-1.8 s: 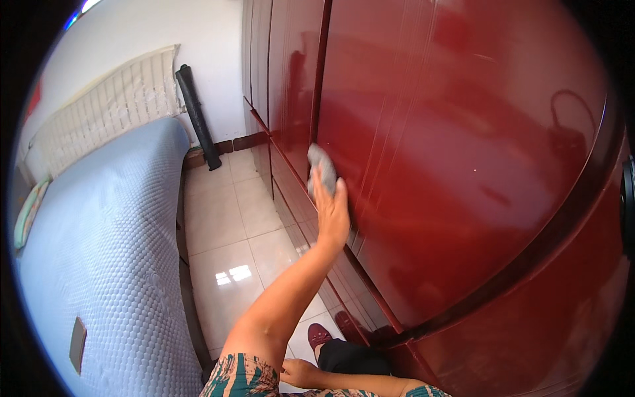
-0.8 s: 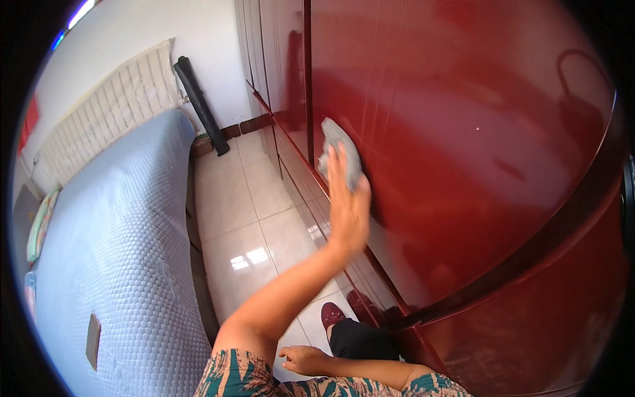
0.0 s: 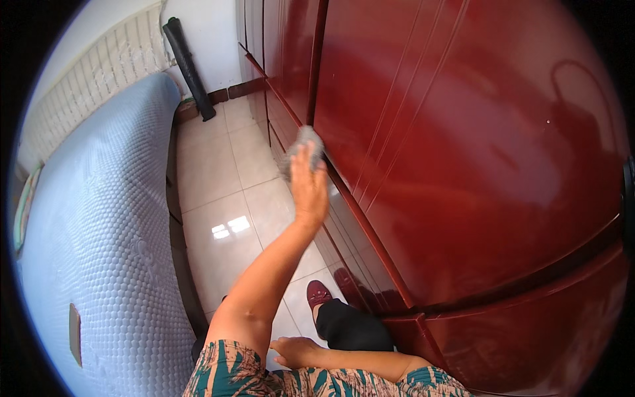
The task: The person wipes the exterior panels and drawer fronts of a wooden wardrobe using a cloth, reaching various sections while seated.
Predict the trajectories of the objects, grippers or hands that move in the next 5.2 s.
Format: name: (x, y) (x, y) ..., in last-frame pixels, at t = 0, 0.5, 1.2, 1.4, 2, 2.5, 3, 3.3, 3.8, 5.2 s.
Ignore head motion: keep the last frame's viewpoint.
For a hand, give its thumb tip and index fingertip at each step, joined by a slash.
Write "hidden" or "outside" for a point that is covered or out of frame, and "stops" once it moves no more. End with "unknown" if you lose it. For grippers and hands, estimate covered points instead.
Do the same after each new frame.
gray cleaning cloth: (306, 151) (382, 280) (318, 199) (356, 268) (315, 200) (336, 258) (316, 226) (324, 261) (338, 262) (250, 275)
left hand: (323, 167)/(311, 145) (378, 315)/(399, 285) (335, 216)/(322, 201) (377, 283)/(355, 260) (327, 208)/(315, 195) (344, 275)/(334, 256) (317, 232)/(314, 219) (330, 266)/(329, 257) (330, 255)/(334, 252) (143, 327)/(144, 308)
right hand: (277, 360)/(276, 350) (274, 360)/(268, 351) (287, 370)/(281, 361) (285, 370)/(276, 361) (285, 364)/(283, 360) (284, 362)/(280, 359) (286, 362)/(288, 358) (291, 365)/(294, 363) (276, 349)/(276, 331) (245, 273)/(250, 271)

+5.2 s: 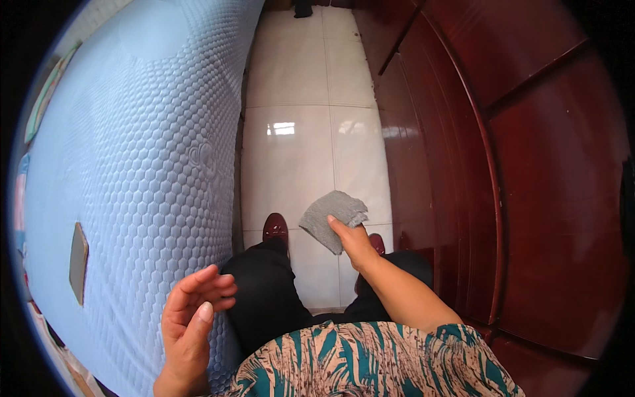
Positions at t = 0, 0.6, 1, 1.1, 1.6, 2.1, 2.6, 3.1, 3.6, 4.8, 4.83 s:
gray cleaning cloth: (332, 218) (380, 166) (367, 179) (360, 183) (391, 160) (375, 135) (380, 93) (464, 163) (455, 130) (452, 162) (454, 163)
left hand: (209, 305)/(208, 268) (175, 287)/(181, 247) (221, 283)/(219, 250) (241, 277)/(237, 245) (382, 150)/(376, 149) (369, 124)/(370, 133) (380, 89)/(379, 92) (465, 190)/(466, 159) (449, 136)/(449, 118) (456, 168)/(441, 146) (457, 172)/(442, 150)
right hand: (331, 217)/(331, 212) (374, 173)/(379, 169) (364, 182)/(364, 175) (360, 186)/(358, 177) (398, 168)/(393, 152) (388, 143)/(382, 136) (350, 170)/(345, 165) (338, 202)/(336, 188) (336, 206)/(334, 202) (325, 206)/(319, 195) (325, 206)/(320, 196)

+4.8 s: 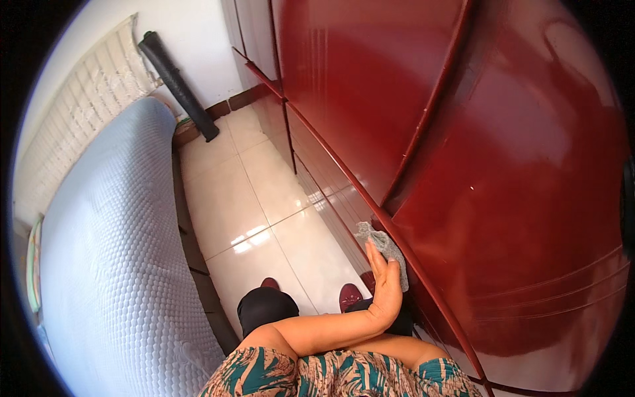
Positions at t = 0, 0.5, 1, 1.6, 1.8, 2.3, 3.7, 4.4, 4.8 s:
gray cleaning cloth: (385, 250) (312, 145) (297, 155) (365, 234) (387, 258) (327, 191) (333, 224) (342, 229) (340, 230)
left hand: (390, 260)/(369, 241) (314, 150)/(305, 147) (293, 156)/(295, 155) (364, 234)/(354, 230) (384, 253)/(378, 251) (320, 187)/(319, 185) (334, 223)/(334, 224) (341, 225)/(348, 229) (344, 229)/(337, 230)
right hand: (300, 332)/(292, 324) (310, 340)/(309, 334) (309, 340)/(307, 334) (298, 325)/(293, 316) (299, 329)/(294, 319) (308, 334)/(303, 327) (315, 342)/(320, 341) (324, 339)/(328, 337) (319, 333)/(320, 328)

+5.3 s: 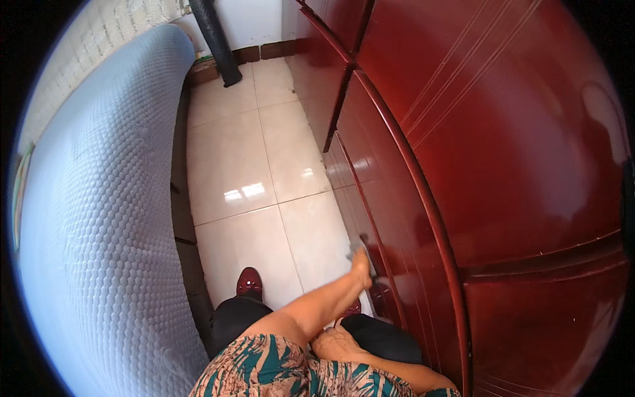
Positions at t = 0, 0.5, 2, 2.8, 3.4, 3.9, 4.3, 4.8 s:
gray cleaning cloth: (359, 254) (354, 207) (349, 177) (332, 194) (369, 265) (328, 166) (348, 204) (358, 254)
left hand: (362, 244)/(380, 249) (361, 215)/(348, 207) (361, 195)/(354, 173) (334, 195)/(329, 193) (375, 264)/(367, 259) (330, 162)/(330, 160) (354, 210)/(343, 206) (363, 251)/(365, 251)
right hand: (316, 351)/(318, 344) (313, 345)/(313, 337) (311, 346)/(311, 332) (313, 337)/(312, 334) (305, 363)/(298, 355) (300, 351)/(302, 343) (303, 349)/(306, 344) (308, 348)/(311, 343)

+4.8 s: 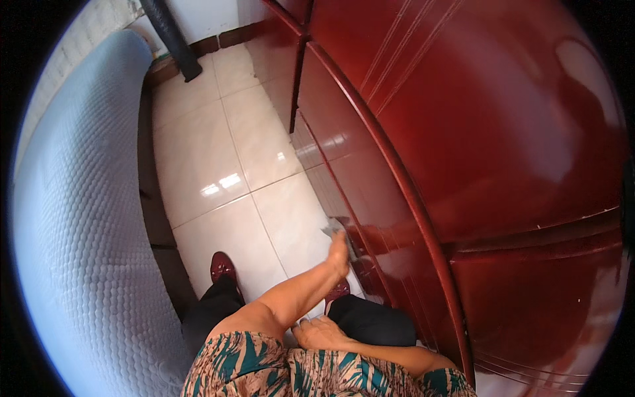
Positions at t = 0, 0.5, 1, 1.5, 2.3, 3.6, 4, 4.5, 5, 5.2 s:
gray cleaning cloth: (337, 234) (329, 242) (338, 260) (325, 266) (531, 384) hidden (524, 280) hidden hidden hidden
left hand: (342, 231)/(345, 230) (330, 242)/(330, 236) (339, 267)/(343, 262) (303, 279)/(318, 255) (302, 311)/(322, 294) (313, 297)/(323, 282) (312, 295)/(320, 280) (315, 299)/(323, 283) (303, 298)/(312, 281) (308, 300)/(316, 283)
right hand: (299, 339)/(302, 332) (294, 344)/(295, 332) (292, 344)/(283, 336) (303, 325)/(296, 293) outside/(542, 375) unknown

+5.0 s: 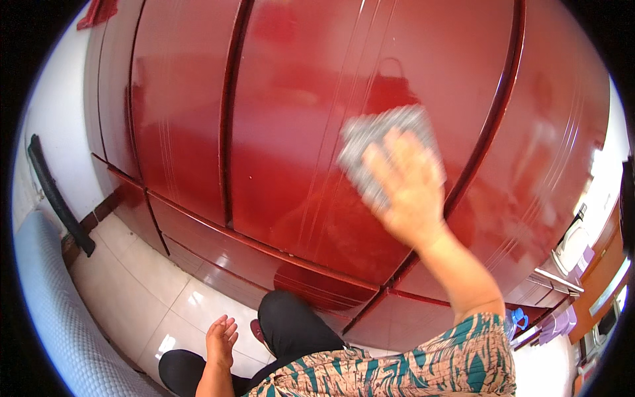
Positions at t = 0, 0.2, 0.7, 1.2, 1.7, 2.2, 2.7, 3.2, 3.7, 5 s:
gray cleaning cloth: (389, 154) (465, 88) (356, 275) (403, 47) (253, 221) (359, 70) (316, 259) (451, 98) (364, 275) (276, 153)
left hand: (221, 322)/(225, 316) (224, 321)/(227, 315) (227, 324)/(230, 318) (231, 324)/(232, 317) (235, 324)/(236, 318) (235, 324)/(238, 318) (231, 326)/(233, 319) (232, 325)/(234, 318) (233, 326)/(235, 320) (227, 325)/(229, 318)
right hand: (379, 190)/(373, 154) (438, 114)/(457, 76) (366, 293)/(344, 274) (375, 76)/(388, 34) (263, 244)/(243, 225) (341, 107)/(340, 63) (329, 275)/(307, 261) (426, 126)/(443, 89) (369, 295)/(349, 274) (288, 186)/(260, 159)

